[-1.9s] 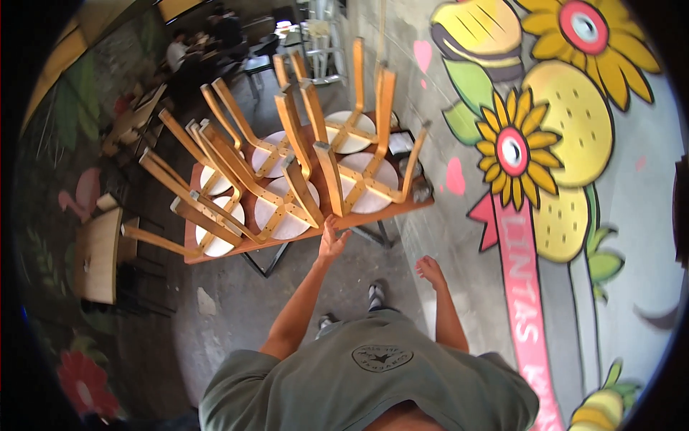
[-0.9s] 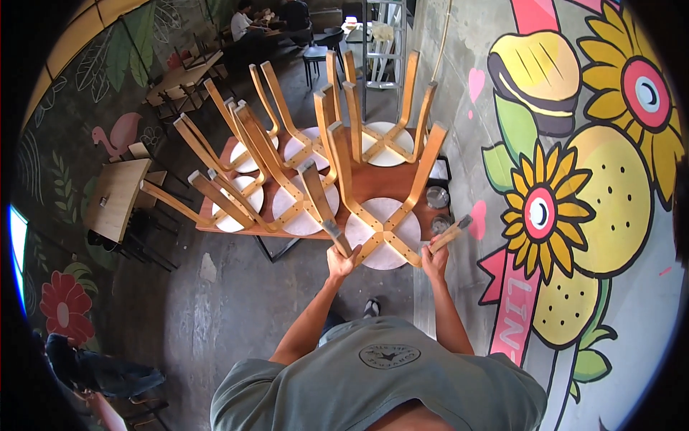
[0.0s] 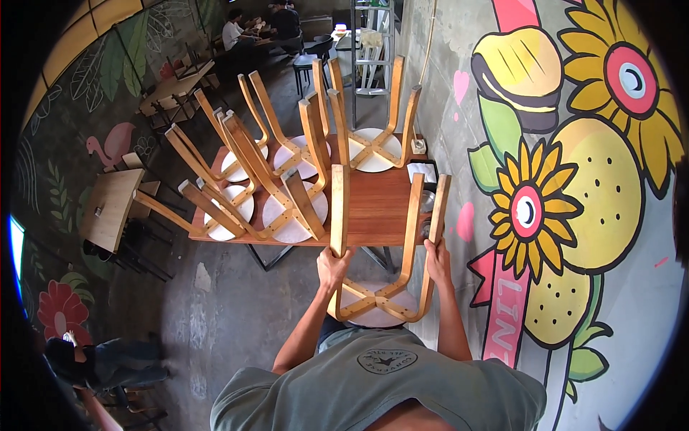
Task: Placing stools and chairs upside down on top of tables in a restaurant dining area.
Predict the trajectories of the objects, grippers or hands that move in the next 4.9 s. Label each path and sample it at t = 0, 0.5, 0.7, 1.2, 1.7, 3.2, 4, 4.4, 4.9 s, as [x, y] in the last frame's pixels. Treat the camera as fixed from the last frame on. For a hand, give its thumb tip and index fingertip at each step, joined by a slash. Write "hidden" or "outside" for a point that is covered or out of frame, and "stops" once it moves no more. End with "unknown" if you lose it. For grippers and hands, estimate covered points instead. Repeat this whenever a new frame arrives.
round wooden stool with black seat: [377, 300] [378, 302] [378, 303] [378, 330] [363, 387] [363, 335] [380, 289] [376, 294] [376, 294]
left hand: [352, 249]/[342, 257] [317, 250]/[331, 253] [314, 281]/[329, 286] [340, 308]/[340, 320] [331, 357]/[329, 372] [332, 326]/[326, 328] [356, 290]/[350, 292] [328, 310]/[318, 308] [279, 339]/[273, 340]
right hand: [428, 240]/[433, 241] [419, 237]/[429, 239] [418, 235]/[428, 239] [433, 264]/[422, 268] [402, 372]/[390, 374] [390, 327]/[390, 332] [401, 294]/[404, 297] [401, 310]/[413, 306] [359, 304]/[367, 297]

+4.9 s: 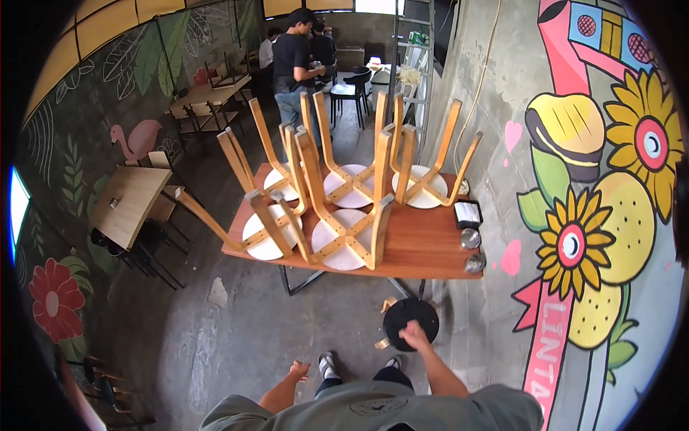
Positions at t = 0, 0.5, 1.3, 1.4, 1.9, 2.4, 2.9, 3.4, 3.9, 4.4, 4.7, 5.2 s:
round wooden stool with black seat: [344, 238] [346, 237] [334, 289] [343, 303] [337, 365] [323, 399] [324, 414] [333, 398] [334, 369] [343, 326] stops
left hand: [311, 364]/[302, 364] [285, 369]/[286, 374] [277, 319]/[282, 317] [284, 295]/[296, 290] [295, 319]/[304, 334] [301, 347]/[298, 355] [278, 372]/[301, 381] [297, 375]/[296, 380] [305, 349]/[305, 351] [322, 312]/[321, 311] [318, 307]/[312, 303] [228, 392]/[184, 358]
right hand: [401, 333]/[409, 326] [367, 248]/[386, 238] [356, 307]/[369, 307] [369, 314]/[379, 317] [368, 344]/[374, 344] [381, 365]/[391, 365] [366, 368]/[364, 372] [373, 391]/[359, 394] [366, 362]/[364, 363] [370, 324]/[370, 326] [363, 317]/[371, 319] [373, 396]/[376, 401]

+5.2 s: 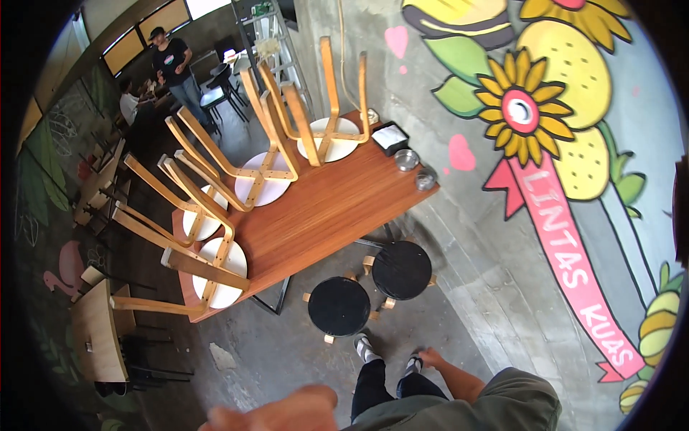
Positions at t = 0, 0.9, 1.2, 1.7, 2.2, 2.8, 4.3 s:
right hand: [419, 354]/[424, 356] [454, 366]/[454, 367] [454, 365]/[453, 365] [457, 363]/[456, 364] [458, 361]/[458, 363] [455, 332]/[450, 332] [483, 192]/[459, 189]

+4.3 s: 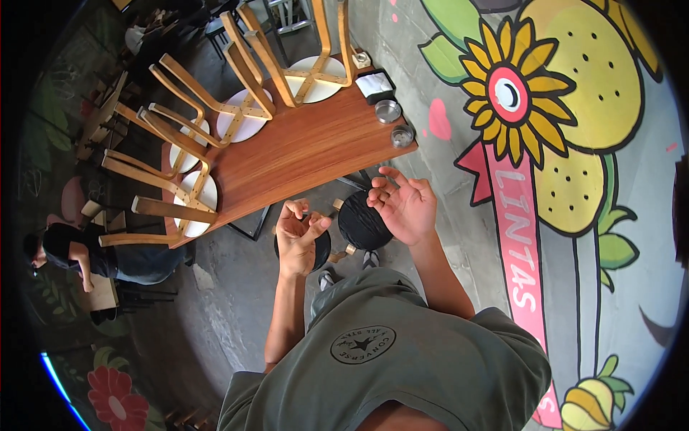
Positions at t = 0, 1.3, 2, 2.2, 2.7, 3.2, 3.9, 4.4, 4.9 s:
round wooden stool with black seat: [195, 203] [195, 203] [195, 203] [190, 211] [191, 240] [215, 307] [249, 363] [278, 370] [272, 347]
left hand: [329, 224]/[301, 219] [268, 231]/[247, 235] [159, 302]/[157, 300] [156, 321]/[157, 321] [154, 322]/[159, 324] [177, 322]/[183, 320] [191, 348]/[201, 355] [222, 352]/[232, 359] [235, 354]/[246, 350]
right hand: [415, 179]/[385, 171] [382, 177]/[361, 176] [194, 223]/[197, 195] [189, 215]/[195, 198] [190, 257]/[193, 247] [190, 291]/[190, 282] [215, 306]/[223, 305] [297, 330]/[289, 342] [279, 329]/[282, 330]

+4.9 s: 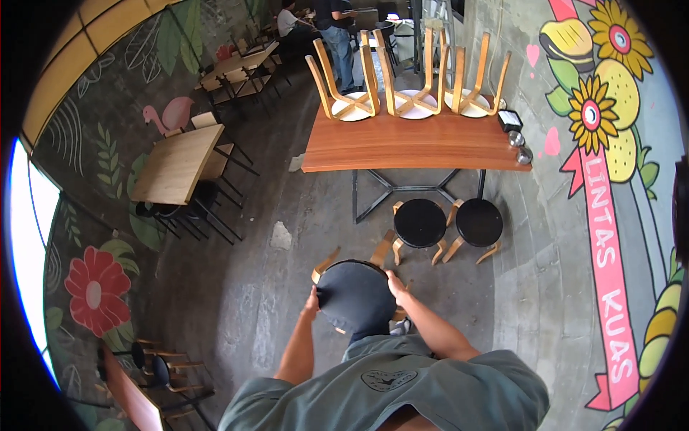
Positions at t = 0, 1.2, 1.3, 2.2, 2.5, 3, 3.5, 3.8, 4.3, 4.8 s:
round wooden stool with black seat: [355, 297] [362, 237] [362, 230] [366, 222] stops
left hand: [316, 283]/[321, 292] [342, 233]/[336, 232] [342, 227]/[336, 223] [332, 260]/[322, 253] [326, 327]/[317, 327] [307, 317]/[307, 316] [252, 306]/[256, 308] [246, 290]/[251, 293] [227, 251]/[230, 254] [235, 201]/[237, 206]
right hand: [387, 270]/[381, 279] [384, 230]/[388, 235] [384, 222]/[388, 228] [389, 267]/[390, 273] [425, 324]/[424, 330] [417, 300]/[417, 306] [325, 254]/[327, 259] [319, 251]/[322, 258] [293, 209]/[296, 214] [279, 166]/[279, 171]

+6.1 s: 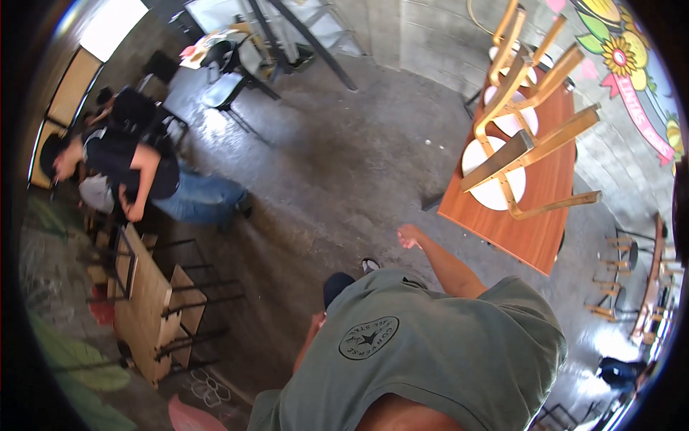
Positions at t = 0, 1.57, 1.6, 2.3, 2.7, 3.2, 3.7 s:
round wooden stool with white underside: [512, 66] [512, 66] [512, 66] [512, 66] [513, 66] [499, 65] [453, 34]
left hand: [319, 299]/[322, 302] outside outside outside [514, 12]/[518, 12] [498, 11]/[498, 9] outside
right hand: [397, 233]/[398, 238] [438, 118]/[433, 120] [444, 111]/[439, 113] [435, 99]/[429, 99] [438, 72]/[434, 73] [427, 64]/[423, 64] [417, 71]/[415, 72]

